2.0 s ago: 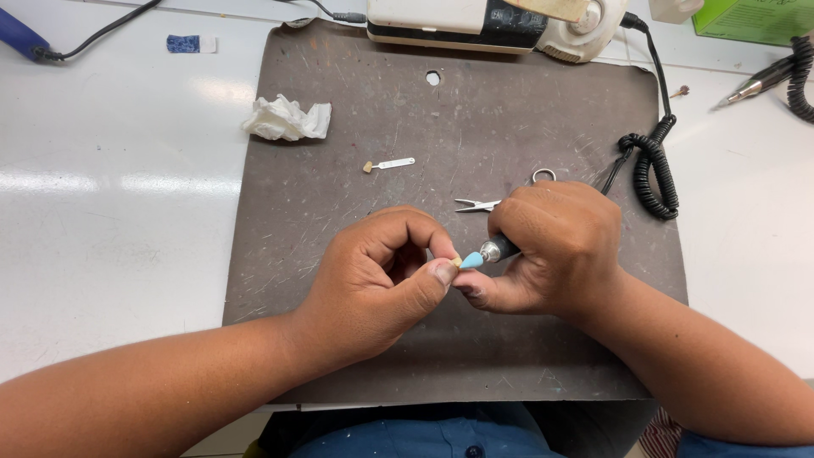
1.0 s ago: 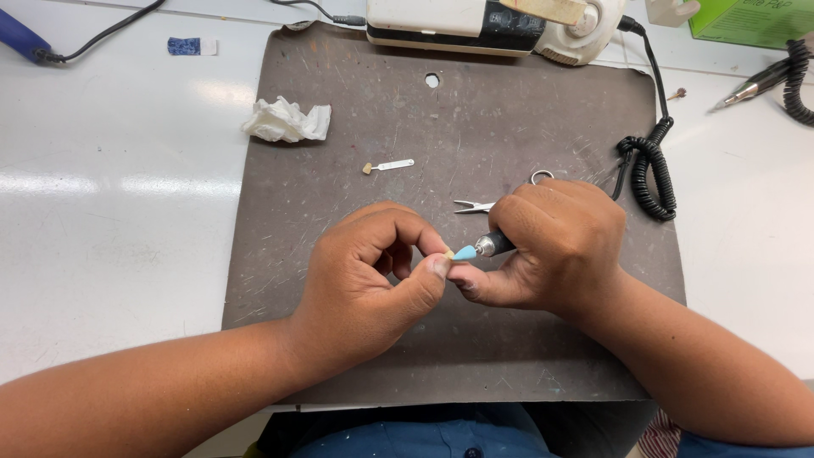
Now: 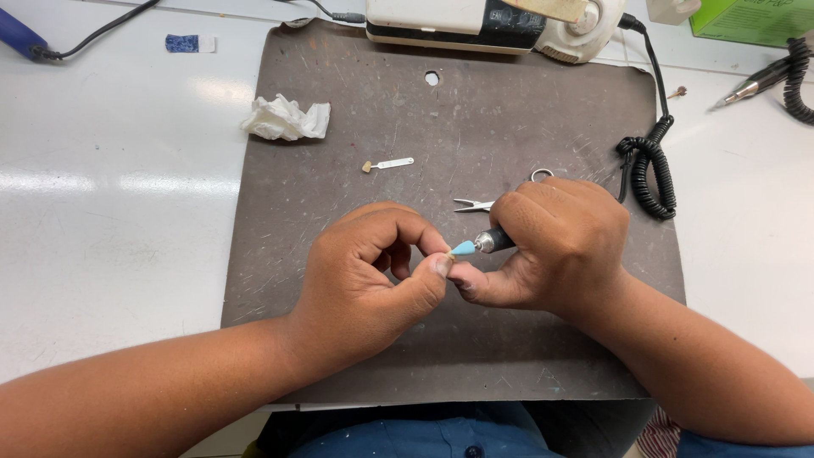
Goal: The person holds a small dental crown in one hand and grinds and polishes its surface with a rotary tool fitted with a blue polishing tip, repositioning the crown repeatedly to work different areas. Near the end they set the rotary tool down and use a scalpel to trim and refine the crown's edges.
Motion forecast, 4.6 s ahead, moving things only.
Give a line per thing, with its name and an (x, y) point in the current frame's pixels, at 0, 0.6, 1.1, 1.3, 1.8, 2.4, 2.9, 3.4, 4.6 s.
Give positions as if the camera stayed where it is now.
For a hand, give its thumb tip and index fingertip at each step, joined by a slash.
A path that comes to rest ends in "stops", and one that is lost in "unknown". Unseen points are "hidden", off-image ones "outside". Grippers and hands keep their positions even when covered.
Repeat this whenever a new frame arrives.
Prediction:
small beige dental crown: (450, 256) (451, 259) (454, 266) (454, 268) (458, 272) (458, 274) (450, 254) (446, 252) (442, 245)
left hand: (445, 268)/(438, 267) (444, 269)/(435, 267) (446, 282)/(434, 271) (448, 281)/(435, 273) (449, 284)/(443, 272) (448, 286)/(444, 275) (445, 263)/(437, 260) (442, 260)/(434, 259) (439, 255)/(434, 255)
right hand: (442, 270)/(515, 240) (441, 271)/(514, 245) (445, 273)/(521, 242) (444, 276)/(523, 242) (449, 291)/(507, 247) (449, 291)/(500, 250) (439, 277)/(488, 243) (438, 274)/(492, 247) (436, 268)/(489, 243)

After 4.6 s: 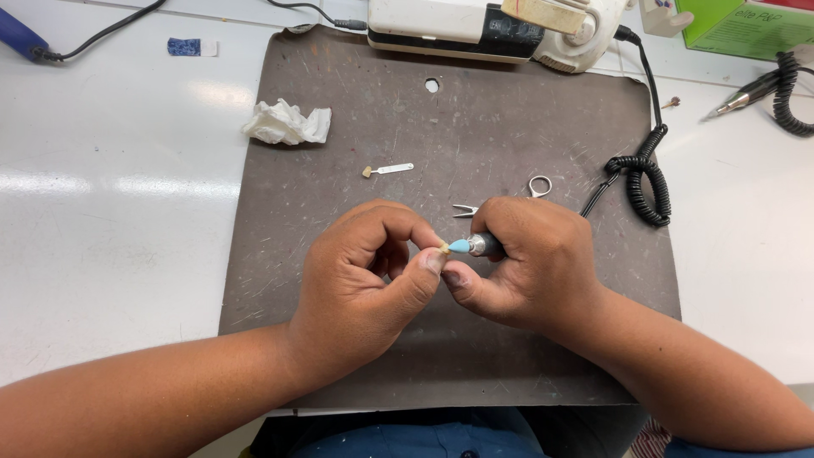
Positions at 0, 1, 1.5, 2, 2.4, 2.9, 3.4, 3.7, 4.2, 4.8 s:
small beige dental crown: (444, 249) (444, 251) (453, 267) (456, 277) (454, 274) (453, 276) (454, 278) (455, 269) (457, 256) (467, 261)
black rotary tool with blue polishing tip: (485, 244) (485, 251) (493, 252) (496, 255) (496, 256) (494, 258) (500, 268) (522, 309) (527, 299) (530, 296)
left hand: (441, 259)/(436, 260) (440, 259)/(434, 262) (443, 276)/(441, 270) (446, 288)/(440, 280) (444, 287)/(438, 280) (443, 288)/(437, 284) (447, 291)/(437, 286) (446, 281)/(439, 278) (449, 264)/(450, 266) (451, 274)/(458, 270)
right hand: (437, 272)/(488, 248) (437, 275)/(492, 252) (443, 287)/(496, 257) (442, 294)/(501, 258) (442, 294)/(501, 260) (439, 293)/(501, 259) (444, 292)/(503, 262) (451, 281)/(457, 253) (460, 264)/(470, 254) (459, 270)/(483, 256)

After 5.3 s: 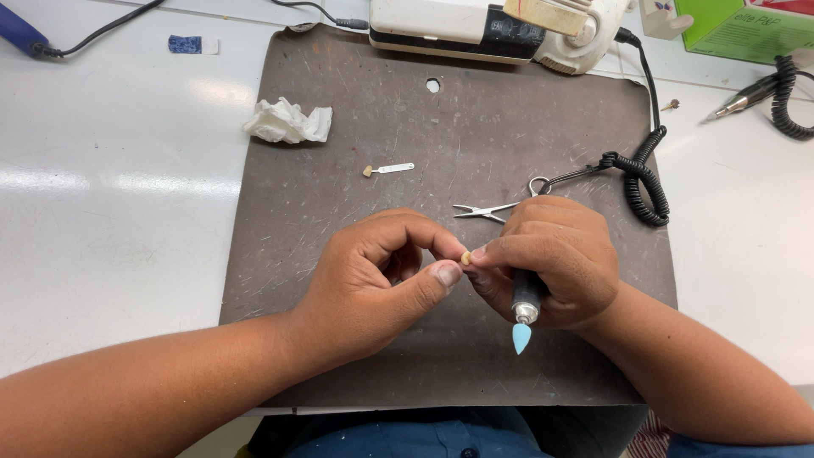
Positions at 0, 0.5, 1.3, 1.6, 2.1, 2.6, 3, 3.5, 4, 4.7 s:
small beige dental crown: (466, 258) (464, 258) (453, 247) (454, 245) (442, 234) stops
black rotary tool with blue polishing tip: (528, 298) (520, 295) (512, 293) (510, 291) (508, 251) (500, 232) stops
left hand: (452, 276)/(457, 268) (457, 282)/(454, 268) (448, 261)/(447, 255) (451, 262)/(447, 253) (439, 248)/(437, 246) (430, 241)/(430, 242) unknown
right hand: (459, 264)/(481, 250) (456, 269)/(479, 255) (455, 255)/(469, 248) (457, 252)/(469, 246) (455, 232)/(480, 218) (458, 255)/(503, 237) stops

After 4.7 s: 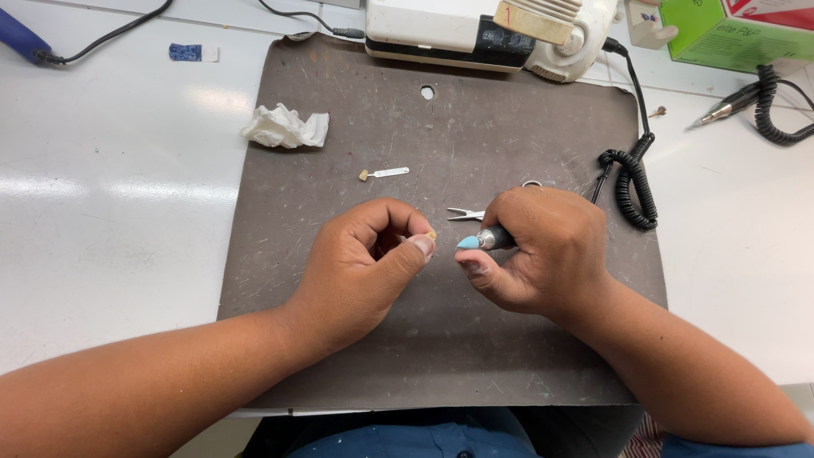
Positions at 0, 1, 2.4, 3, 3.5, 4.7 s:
small beige dental crown: (431, 234) (449, 266) (446, 265) (445, 262) stops
black rotary tool with blue polishing tip: (495, 238) (495, 251) (490, 252) stops
left hand: (429, 246)/(428, 248) (444, 281)/(443, 274) (444, 282)/(437, 272) (441, 279)/(438, 271) (441, 274)/(441, 267) (438, 272)/(437, 266)
right hand: (454, 259)/(497, 241) (445, 288)/(503, 250) (443, 292)/(499, 255) (441, 289)/(498, 259) stops

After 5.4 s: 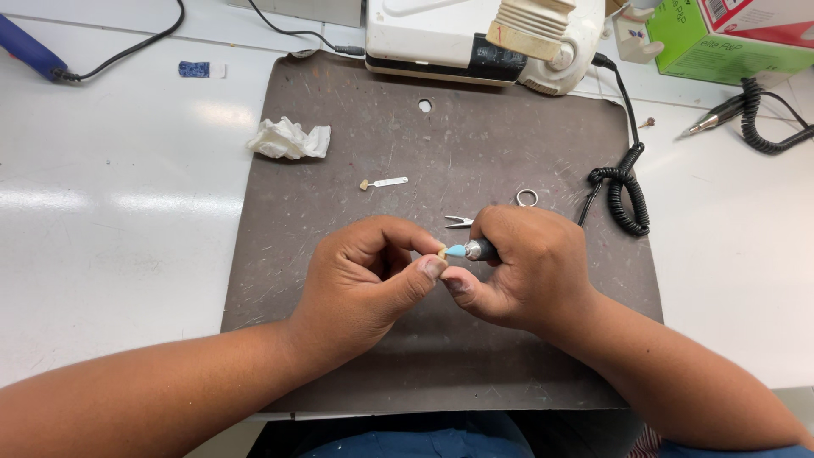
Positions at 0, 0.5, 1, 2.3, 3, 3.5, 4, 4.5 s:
black rotary tool with blue polishing tip: (481, 249) (480, 252) (480, 251) (480, 255) (480, 257) (478, 256) (481, 248) (506, 265)
right hand: (437, 278)/(487, 255) (439, 279)/(488, 259) (438, 279)/(488, 258) (439, 280)/(488, 259) (439, 281)/(489, 261) (437, 277)/(488, 260) (438, 275)/(489, 255) (450, 271)/(478, 235)

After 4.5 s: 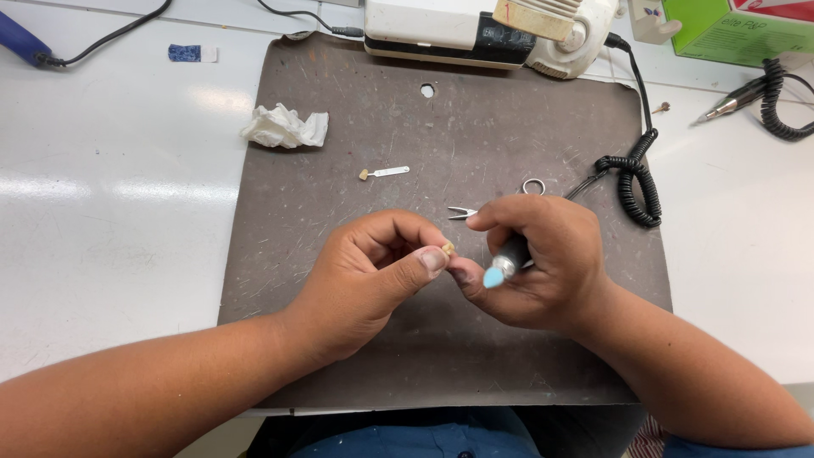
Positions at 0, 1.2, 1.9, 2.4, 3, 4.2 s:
small beige dental crown: (448, 248) (449, 266) (448, 263) stops
black rotary tool with blue polishing tip: (510, 257) (506, 295) (495, 248) stops
left hand: (433, 255)/(442, 256) (441, 275)/(446, 274) (438, 266)/(447, 269) stops
right hand: (452, 262)/(482, 225) (453, 278)/(459, 252) (445, 265)/(498, 242) (437, 267)/(503, 245) stops

